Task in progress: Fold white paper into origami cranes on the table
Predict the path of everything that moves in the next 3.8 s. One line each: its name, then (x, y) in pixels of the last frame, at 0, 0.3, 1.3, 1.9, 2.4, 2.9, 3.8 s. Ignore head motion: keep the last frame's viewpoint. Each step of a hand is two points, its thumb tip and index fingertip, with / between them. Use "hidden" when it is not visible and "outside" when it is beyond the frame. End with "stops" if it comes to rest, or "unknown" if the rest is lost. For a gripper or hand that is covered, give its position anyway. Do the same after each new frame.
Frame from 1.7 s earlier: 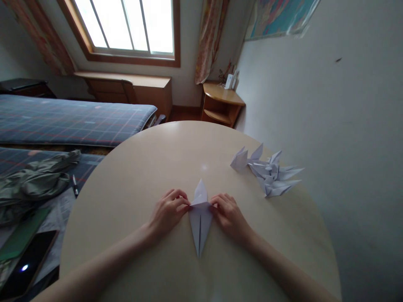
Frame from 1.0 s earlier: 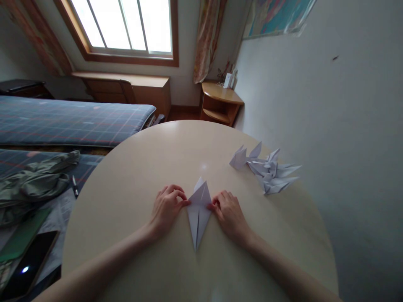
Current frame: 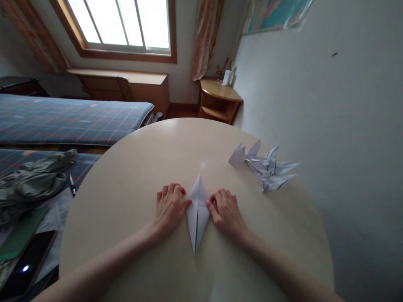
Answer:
partly folded white origami paper: (198, 212) (196, 213) (199, 197) stops
left hand: (188, 199)/(186, 196) (190, 198)/(189, 201) (191, 212)/(198, 211) (192, 211)/(195, 211) (196, 207)/(196, 210) (197, 207)/(197, 210) (197, 203)/(192, 206)
right hand: (209, 202)/(210, 201) (211, 208)/(195, 194) (211, 215)/(200, 203) (205, 211)/(200, 208) (205, 206)/(205, 209) (204, 207)/(204, 211) (204, 202)/(204, 207)

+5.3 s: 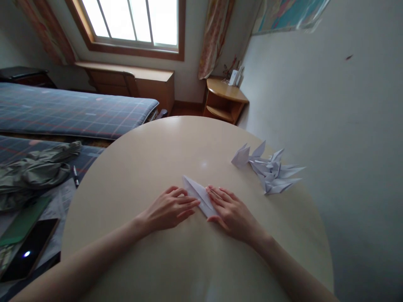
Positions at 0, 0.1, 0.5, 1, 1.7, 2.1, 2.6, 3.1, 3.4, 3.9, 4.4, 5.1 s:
left hand: (194, 211)/(202, 204) (195, 213)/(201, 204) (200, 222)/(197, 196) (194, 210)/(198, 204) (197, 209)/(197, 211) (197, 202)/(196, 207) (199, 202)/(196, 205) (199, 203)/(195, 205) (199, 201)/(194, 205) (199, 202)/(194, 206) (199, 202)/(192, 204) (191, 203)/(195, 191)
right hand: (207, 217)/(203, 195) (207, 217)/(203, 197) (211, 221)/(201, 216) (208, 214)/(203, 211) (206, 210)/(202, 211) (206, 202)/(207, 207) (205, 201)/(206, 205) (208, 201)/(206, 207) (207, 200)/(206, 206) (207, 201)/(207, 206) (207, 201)/(206, 206) (210, 203)/(217, 204)

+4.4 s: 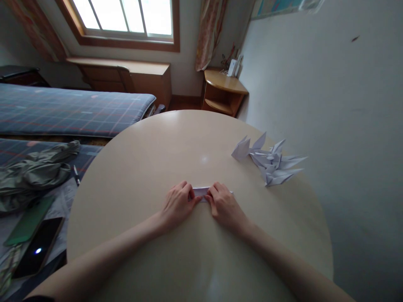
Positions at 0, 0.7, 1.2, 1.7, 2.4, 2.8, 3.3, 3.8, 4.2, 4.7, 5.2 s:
left hand: (199, 196)/(193, 198) (192, 197)/(196, 185) (193, 202)/(203, 198) (193, 200)/(202, 197) (194, 193)/(194, 185) (194, 193)/(194, 189) (197, 198)/(196, 198) (196, 201)/(198, 201) (193, 198)/(197, 198) (199, 204)/(198, 200) (200, 205)/(199, 196)
right hand: (208, 195)/(207, 199) (211, 196)/(218, 197) (214, 198)/(209, 197) (205, 200)/(202, 198) (206, 189)/(202, 187) (208, 191)/(203, 191) (206, 195)/(203, 197) (207, 202)/(201, 202) (208, 202)/(201, 198) (205, 202)/(200, 203) (206, 203)/(200, 204)

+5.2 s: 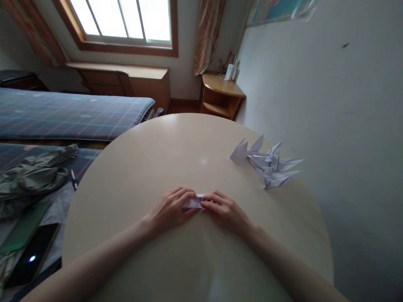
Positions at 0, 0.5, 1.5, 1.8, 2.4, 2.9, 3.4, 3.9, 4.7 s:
partly folded white origami paper: (197, 202) (197, 201) (196, 201) (197, 202) (202, 207) (202, 193) (194, 204) (191, 207) (192, 227)
left hand: (199, 208)/(198, 199) (197, 208)/(195, 198) (195, 207)/(191, 194) (195, 205)/(193, 197) (193, 206)/(200, 207) (199, 202)/(179, 174) (197, 197)/(200, 200) (194, 191)/(194, 197) (206, 220)/(202, 224)
right hand: (205, 207)/(199, 208) (204, 207)/(201, 205) (204, 195)/(205, 194) (206, 195)/(204, 198) (210, 204)/(203, 208) (206, 202)/(207, 210) (195, 218)/(196, 225) (200, 246)/(195, 241) (200, 206)/(201, 207)

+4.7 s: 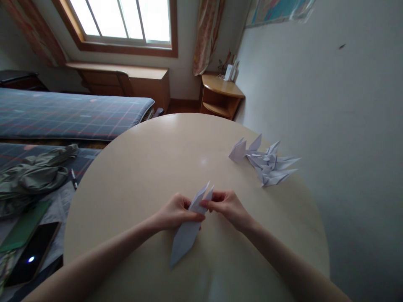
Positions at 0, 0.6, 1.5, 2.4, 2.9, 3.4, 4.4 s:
partly folded white origami paper: (191, 224) (191, 221) (192, 222) (194, 215) (195, 216) (197, 217) (202, 209)
left hand: (205, 218)/(201, 221) (206, 217)/(200, 223) (205, 221)/(199, 227) (205, 212)/(199, 220) (204, 210)/(194, 223) (204, 214)/(192, 225) (199, 199)/(195, 196)
right hand: (199, 204)/(200, 205) (207, 193)/(207, 200) (210, 190)/(211, 200) (211, 204)/(214, 203) (211, 200)/(216, 197) (217, 200)/(210, 194) (206, 195)/(210, 193)

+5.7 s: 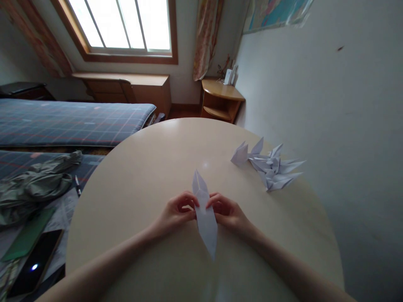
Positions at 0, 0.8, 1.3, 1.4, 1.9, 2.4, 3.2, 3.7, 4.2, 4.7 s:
partly folded white origami paper: (205, 215) (205, 215) (204, 214) (205, 214) (206, 222) (203, 228) (203, 225) (199, 228) (203, 214) (204, 207)
left hand: (201, 213)/(198, 207) (204, 209)/(200, 208) (202, 206)/(195, 204) (203, 205)/(194, 204) (204, 207)/(201, 196) (203, 205)/(199, 213) (210, 221)/(210, 225) (210, 222)/(203, 230) (211, 226)/(198, 224) (199, 215)/(196, 230)
right hand: (210, 215)/(208, 208) (205, 209)/(208, 210) (205, 205)/(209, 210) (205, 205)/(210, 208) (205, 203)/(209, 205) (207, 204)/(213, 213) (209, 204)/(212, 213) (209, 206)/(216, 218) (211, 202)/(218, 220) (208, 205)/(212, 219)

